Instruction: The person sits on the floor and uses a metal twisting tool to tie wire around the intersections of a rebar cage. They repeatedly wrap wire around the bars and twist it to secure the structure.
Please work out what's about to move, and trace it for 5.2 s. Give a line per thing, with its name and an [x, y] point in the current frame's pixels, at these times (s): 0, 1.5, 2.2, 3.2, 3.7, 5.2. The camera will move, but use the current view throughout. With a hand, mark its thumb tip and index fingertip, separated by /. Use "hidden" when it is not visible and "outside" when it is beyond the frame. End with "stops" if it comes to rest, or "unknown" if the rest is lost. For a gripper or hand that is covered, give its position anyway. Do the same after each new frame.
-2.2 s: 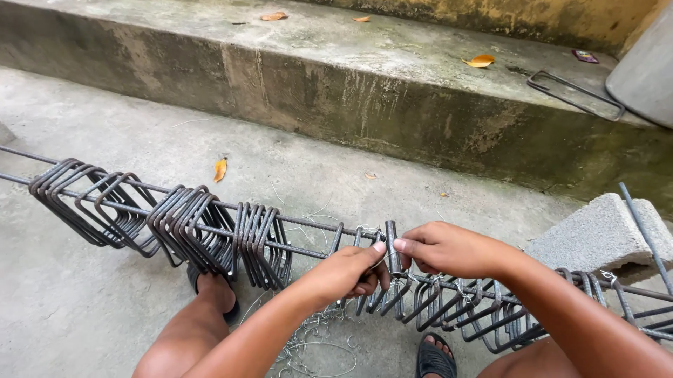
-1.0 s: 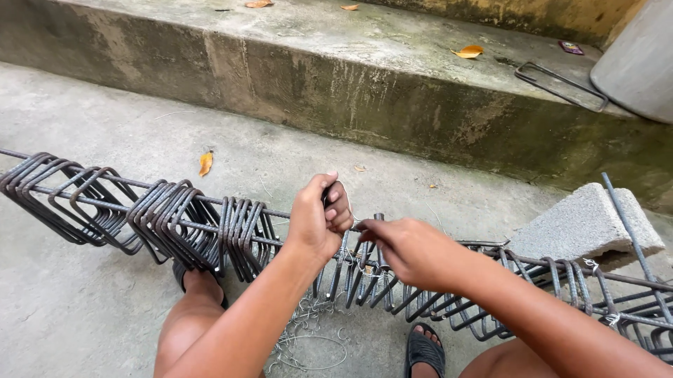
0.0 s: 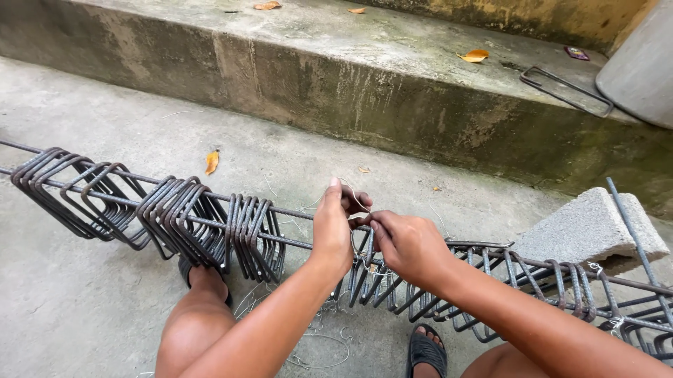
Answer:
bent piece of tie wire: [356, 202] [327, 261] outside outside [353, 263] [432, 244]
left hand: [331, 181]/[350, 196] [345, 272]/[338, 294] outside outside [363, 276]/[328, 286] [426, 245]/[404, 284]
right hand: [375, 225]/[368, 222] [408, 236]/[402, 234] [431, 231]/[428, 228] [433, 225]/[430, 223] [427, 246]/[418, 233] [446, 238]/[441, 242]

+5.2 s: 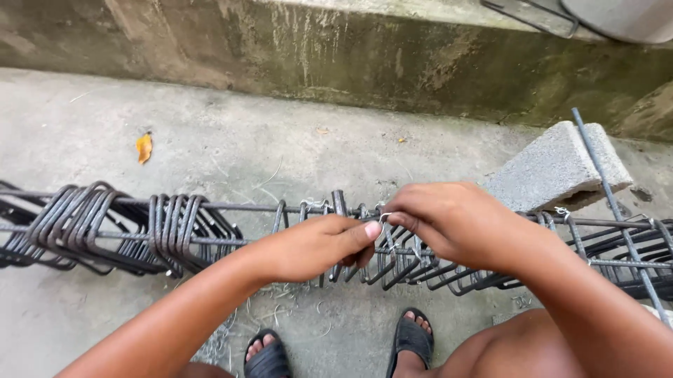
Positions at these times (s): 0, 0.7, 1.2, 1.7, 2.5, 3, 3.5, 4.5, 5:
bent piece of tie wire: [384, 220] [389, 265] [375, 231] [373, 246] [356, 245] [346, 242] [352, 243] [344, 276] [359, 294]
left hand: [376, 223]/[358, 270] [380, 270]/[363, 308] [362, 224]/[351, 275] [378, 273]/[357, 282] [362, 256]/[357, 288] [331, 231]/[341, 265] [335, 252]/[328, 273] [315, 280]/[307, 293] [317, 293]/[311, 293]
right hand: [398, 212]/[394, 216] [404, 263]/[417, 268] [386, 211]/[366, 230] [379, 221]/[375, 246] [373, 245]/[348, 229] [376, 248]/[359, 225] [370, 247]/[361, 233] [351, 282]/[367, 299] [363, 284]/[364, 316]

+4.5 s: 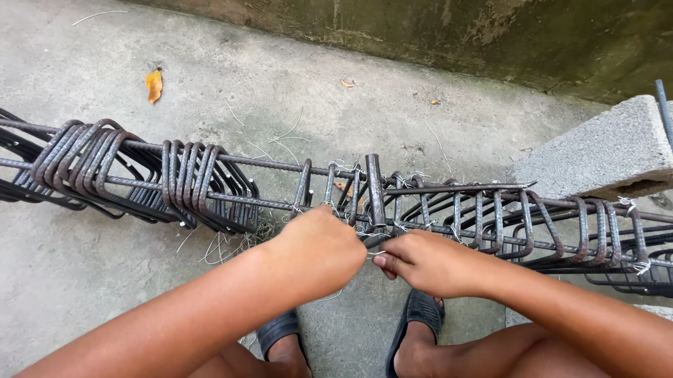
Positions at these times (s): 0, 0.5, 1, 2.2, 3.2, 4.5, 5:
bent piece of tie wire: [375, 253] [393, 274] [394, 232] [387, 217] [508, 182] [400, 166] [397, 165]
left hand: [345, 255]/[335, 268] [347, 270]/[340, 269] [370, 257]/[367, 255] [373, 223]/[367, 250] [501, 183]/[477, 223] [393, 167]/[382, 196] [411, 203]/[389, 196]
right hand: [383, 260]/[399, 279] [398, 265]/[395, 298] [402, 209]/[427, 243] [387, 222]/[396, 205] [480, 172]/[513, 196] [418, 161]/[419, 171] [402, 153]/[412, 157]

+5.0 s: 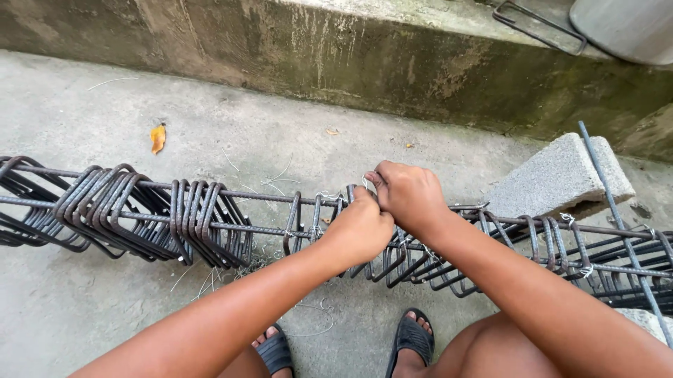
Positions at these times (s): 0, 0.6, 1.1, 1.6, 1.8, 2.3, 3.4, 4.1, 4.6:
bent piece of tie wire: [369, 185] [348, 180] [303, 168] [232, 179] [223, 187] hidden hidden hidden hidden
left hand: [382, 216]/[364, 211] [336, 189]/[341, 162] [286, 167]/[287, 164] [226, 188]/[226, 181] [223, 192]/[220, 186] [210, 190]/[209, 189] [102, 271]/[99, 265] [155, 272]/[155, 271] [266, 235]/[259, 235]
right hand: [374, 175]/[382, 179] [354, 177]/[356, 193] [312, 161]/[314, 176] [330, 160]/[335, 166] [359, 157]/[363, 163] [452, 176]/[454, 176] [542, 161]/[541, 155] [465, 180]/[468, 179] [404, 208]/[403, 198]

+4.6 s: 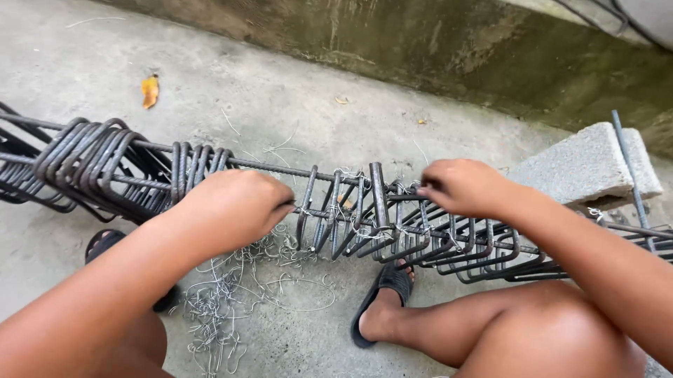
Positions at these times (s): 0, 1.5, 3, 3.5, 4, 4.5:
T-handled metal twisting tool: [405, 197] [441, 183] [374, 203] [388, 218] [371, 231] [373, 224]
left hand: [284, 207]/[276, 207] [313, 153]/[312, 156] [308, 155]/[307, 162] [303, 158]/[306, 157] stops
right hand: [426, 191]/[425, 181] [499, 171]/[517, 153] [418, 252]/[410, 234] [438, 255]/[423, 239] [413, 267]/[401, 259] [422, 266]/[444, 244]

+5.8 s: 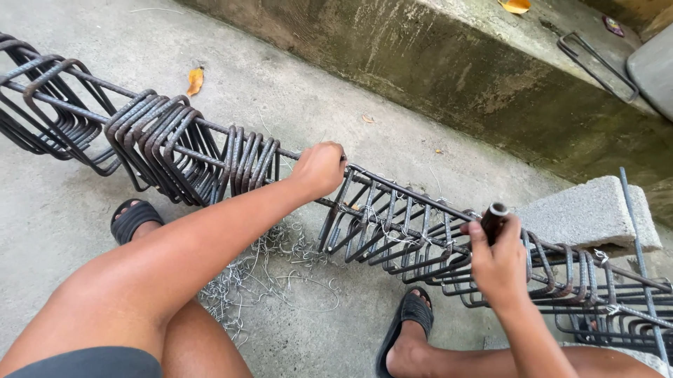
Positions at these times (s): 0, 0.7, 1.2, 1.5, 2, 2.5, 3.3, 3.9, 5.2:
T-handled metal twisting tool: [429, 203] [420, 142] [407, 142] [407, 148] [403, 149] [412, 147] [424, 161] [406, 139] [425, 187]
left hand: [342, 163]/[339, 167] [341, 170]/[338, 166] [334, 193]/[338, 170] [326, 211]/[322, 185] [332, 213]/[325, 189] [335, 212]/[329, 188] [333, 207]/[329, 194] [332, 208]/[343, 175] [342, 187]/[339, 170]
right hand: [473, 220]/[483, 215] [467, 119]/[479, 120] [451, 101]/[456, 101] [448, 113]/[452, 113] [447, 113]/[452, 117] [466, 99]/[473, 107] [487, 138]/[491, 147] [453, 85]/[460, 93] [495, 174]/[498, 190]

